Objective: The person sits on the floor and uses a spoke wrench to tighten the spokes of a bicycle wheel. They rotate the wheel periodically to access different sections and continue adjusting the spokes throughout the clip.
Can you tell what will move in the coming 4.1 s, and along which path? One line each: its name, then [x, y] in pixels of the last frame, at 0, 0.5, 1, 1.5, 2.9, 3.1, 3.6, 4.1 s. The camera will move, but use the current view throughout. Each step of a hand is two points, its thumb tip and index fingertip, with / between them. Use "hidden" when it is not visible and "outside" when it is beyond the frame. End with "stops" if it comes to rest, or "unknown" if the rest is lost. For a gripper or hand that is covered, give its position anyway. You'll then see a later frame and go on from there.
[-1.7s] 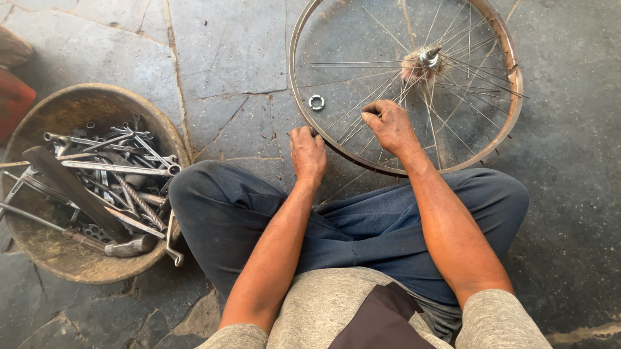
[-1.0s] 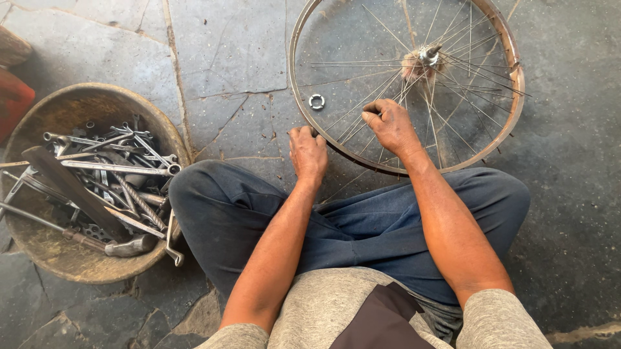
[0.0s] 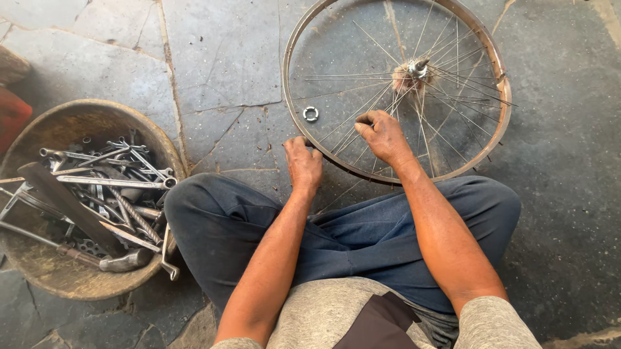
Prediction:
right hand: [357, 124]/[358, 120] [358, 124]/[359, 121] [357, 124]/[359, 121] [357, 124]/[358, 121] [357, 125]/[358, 121] [350, 129]/[350, 125] [334, 134]/[333, 128] [311, 113]/[314, 107]

